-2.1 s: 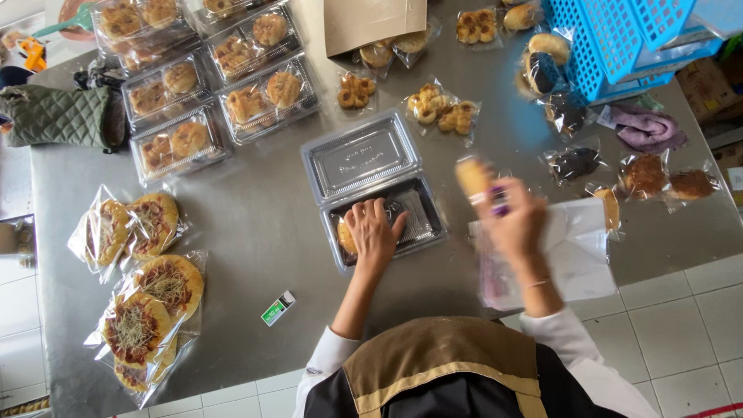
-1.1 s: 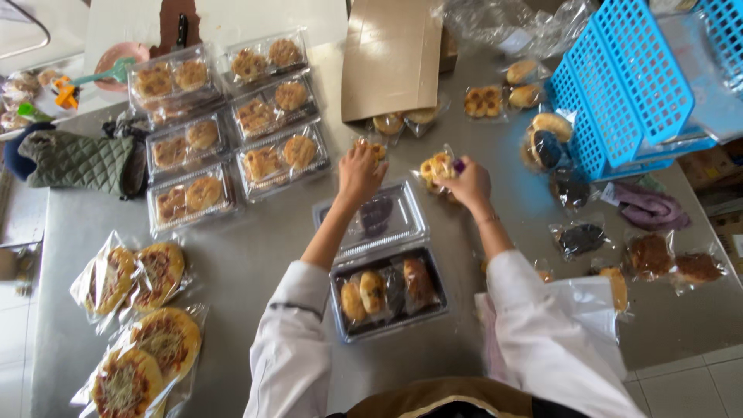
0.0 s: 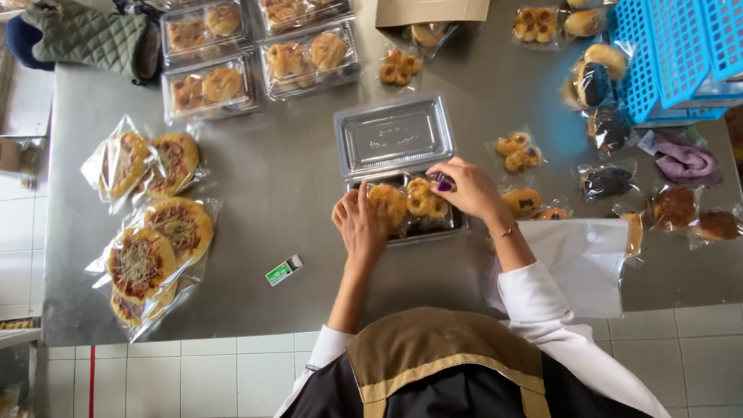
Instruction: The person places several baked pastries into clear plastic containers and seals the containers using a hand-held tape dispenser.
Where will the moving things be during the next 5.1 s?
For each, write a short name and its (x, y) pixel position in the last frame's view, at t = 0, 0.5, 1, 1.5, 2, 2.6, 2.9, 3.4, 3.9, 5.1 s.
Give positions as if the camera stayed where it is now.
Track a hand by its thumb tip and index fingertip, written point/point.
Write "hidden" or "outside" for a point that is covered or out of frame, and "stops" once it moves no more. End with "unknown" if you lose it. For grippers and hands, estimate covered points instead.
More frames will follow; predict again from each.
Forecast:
purple hand-held sealing tool: (443, 182) (415, 222) (416, 222) (499, 239) (426, 241) (442, 245) (444, 244) (450, 248) (466, 238) (474, 255)
clear plastic clamshell container: (398, 174) (398, 174) (399, 176) (404, 212) (407, 210) (411, 223) (407, 225) (407, 227) (403, 229) (379, 176)
clear plastic clamshell container: hidden hidden hidden (391, 149) (391, 149) (381, 196) (376, 204) stops
stack of open clear containers: (398, 172) (398, 172) (398, 172) (398, 172) (398, 172) (397, 218) (416, 276) stops
wrapped ring-patterned pastry: (425, 199) (426, 195) (429, 195) (428, 206) (433, 198) (428, 202) (426, 203) (426, 203) (422, 196) (365, 148)
wrapped round golden pastry: (387, 206) (386, 212) (386, 212) (386, 212) (391, 219) (394, 242) (395, 246) (395, 248) (400, 251) (393, 211)
left hand: (381, 204)/(362, 181) (355, 123)/(337, 101) (351, 118)/(352, 111) (372, 225)/(372, 225) (391, 196)/(377, 172) (402, 208)/(370, 210) (397, 208)/(382, 210) (403, 208)/(386, 194) (392, 234)/(379, 185) (379, 211)/(365, 168)
right hand: (429, 193)/(428, 175) (392, 219)/(409, 187) (394, 218)/(410, 187) (474, 241)/(513, 200) (415, 231)/(427, 213) (429, 230)/(440, 222) (435, 232)/(442, 226) (439, 235)/(447, 228) (449, 230)/(464, 219) (490, 236)/(462, 236)

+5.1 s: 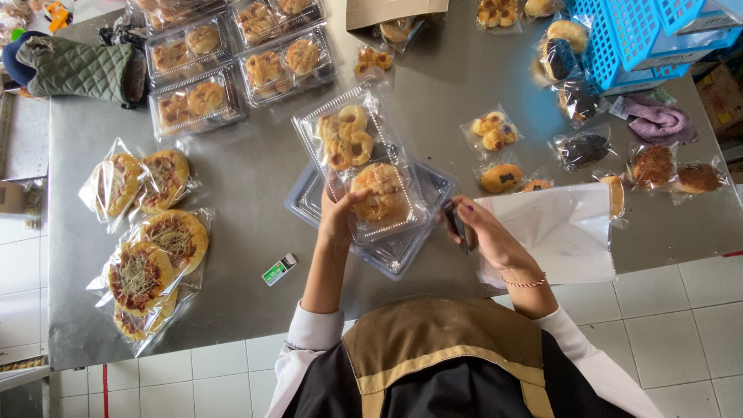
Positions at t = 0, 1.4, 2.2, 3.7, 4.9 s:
purple hand-held sealing tool: (457, 225) (460, 216) (470, 201) (488, 212) (421, 138)
clear plastic clamshell container: (361, 163) (333, 174) (346, 176) (403, 249) (342, 120)
wrapped ring-patterned pastry: (345, 137) (298, 155) (317, 159) (416, 228) (375, 113)
wrapped round golden pastry: (377, 193) (367, 210) (378, 209) (393, 274) (320, 127)
left hand: (363, 193)/(349, 158) (366, 234)/(337, 188) (382, 237)/(366, 192) (414, 238)/(411, 194) (253, 188)/(250, 172)
right hand: (468, 203)/(446, 211) (472, 229)/(454, 207) (467, 221)/(449, 208) (477, 243)/(474, 203) (399, 136)/(393, 131)

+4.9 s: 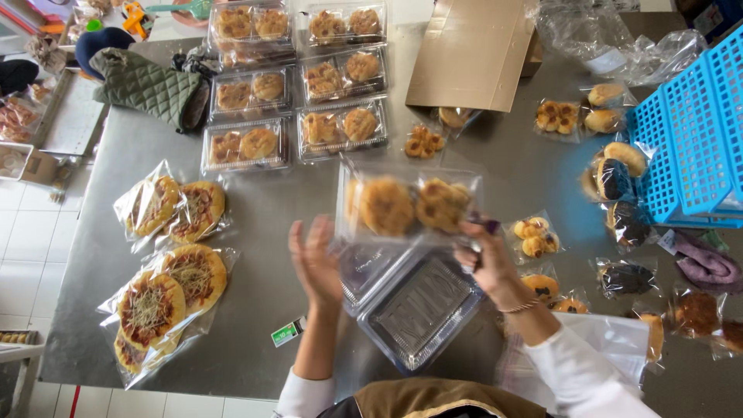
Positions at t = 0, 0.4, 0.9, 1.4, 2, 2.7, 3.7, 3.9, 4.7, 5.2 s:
purple hand-held sealing tool: (482, 235) (454, 189) (541, 150) (612, 154) (640, 215) (547, 264) (442, 307) (648, 291) (613, 199) (638, 148)
clear plastic clamshell container: (409, 204) (243, 67) (250, 49) (247, 64) stops
clear plastic clamshell container: (392, 284) (392, 284) (392, 284) (399, 263) stops
stack of open clear containers: (392, 287) (392, 287) (392, 287) (398, 265) stops
wrapped ring-patterned pastry: (443, 204) (274, 76) (266, 48) (266, 62) stops
wrapped round golden pastry: (384, 206) (222, 63) (234, 43) (228, 62) stops
wrapped dark chocolate bun: (613, 179) (613, 179) (613, 179) (611, 163) (357, 289) (376, 311) (398, 307) (399, 308) (420, 255) (420, 255)
wrapped yellow bun with chocolate mark: (537, 287) (537, 287) (537, 287) (537, 287) (537, 287) (537, 287) (419, 294) (436, 272) stops
wrapped reddish-brown bun: (695, 313) (695, 313) (695, 313) (695, 313) (695, 313) (695, 313) (695, 313) (704, 301) (371, 265) (370, 240)
wrapped pale oval bun: (626, 157) (626, 157) (626, 157) (626, 157) (626, 157) (626, 157) (626, 157) (626, 157) (626, 157) (636, 141)
left hand: (301, 247)/(298, 223) (233, 74)/(215, 96) (255, 50)/(218, 76) (399, 262)/(388, 234) (370, 283)/(348, 262) (386, 318)/(364, 289) (409, 318)/(385, 293) (408, 321)/(382, 296) (399, 278)/(378, 256) (394, 261)/(369, 235)
right hand: (460, 229)/(452, 217) (435, 186)/(431, 176) (517, 145)/(519, 152) (592, 161)/(635, 133) (619, 221)/(651, 201) (538, 265)/(555, 251) (426, 309)/(440, 292) (634, 280)/(675, 284) (592, 185)/(626, 173) (633, 146)/(650, 138)

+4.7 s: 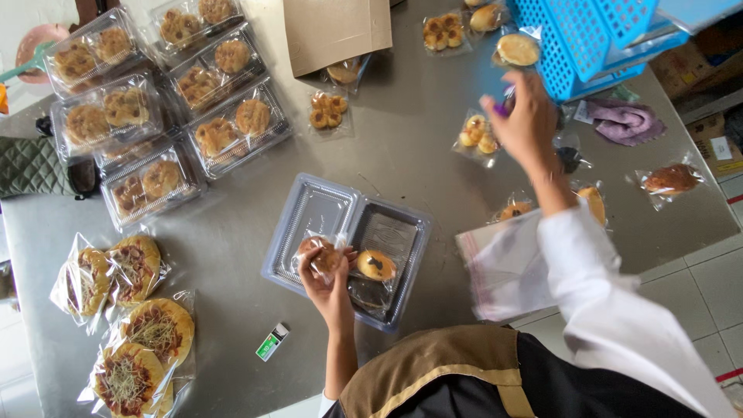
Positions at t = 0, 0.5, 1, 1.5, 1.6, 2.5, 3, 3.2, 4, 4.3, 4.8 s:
purple hand-held sealing tool: (505, 104) (522, 42) (420, 210) (396, 250) (391, 252) (360, 101) (385, 97) (398, 94) (414, 234) stops
clear plastic clamshell container: (347, 251) (347, 251) (347, 251) (347, 251) (347, 251) (347, 251) (347, 251) (347, 251) (347, 251) (393, 196) (394, 193)
wrapped reddish-brown bun: (320, 257) (306, 234) (369, 237) (379, 254) (375, 254) (398, 219) (398, 219) (398, 219) hidden hidden hidden
wrapped pale oval bun: (518, 50) (520, 36) (391, 219) (379, 230) (378, 230) (420, 208) (420, 208) (420, 208) hidden hidden hidden
wrapped flower-shaped pastry: (327, 110) (327, 110) (327, 110) (327, 110) (327, 110) (327, 110) (331, 110) (328, 123) (371, 239) stops
wrapped round golden pastry: (344, 71) (344, 71) (344, 71) (344, 71) (344, 71) (342, 69) (351, 67) (376, 102) (413, 214) stops
left hand: (342, 261)/(316, 248) (331, 247)/(296, 233) (384, 247)/(370, 231) (389, 270)/(367, 246) (392, 278)/(371, 246) (359, 188)/(361, 169) (337, 111)/(339, 94) (328, 152)/(332, 113) (343, 184)/(313, 162) (340, 150)/(335, 143) (336, 147)/(335, 143)
right hand: (484, 99)/(506, 76) (518, 42)/(528, 29) (400, 218)/(400, 219) (388, 239)/(379, 225) (387, 237)/(381, 227) (350, 108)/(343, 76) (358, 90)/(348, 71) (386, 105)/(386, 86) (393, 238)/(398, 205) stops

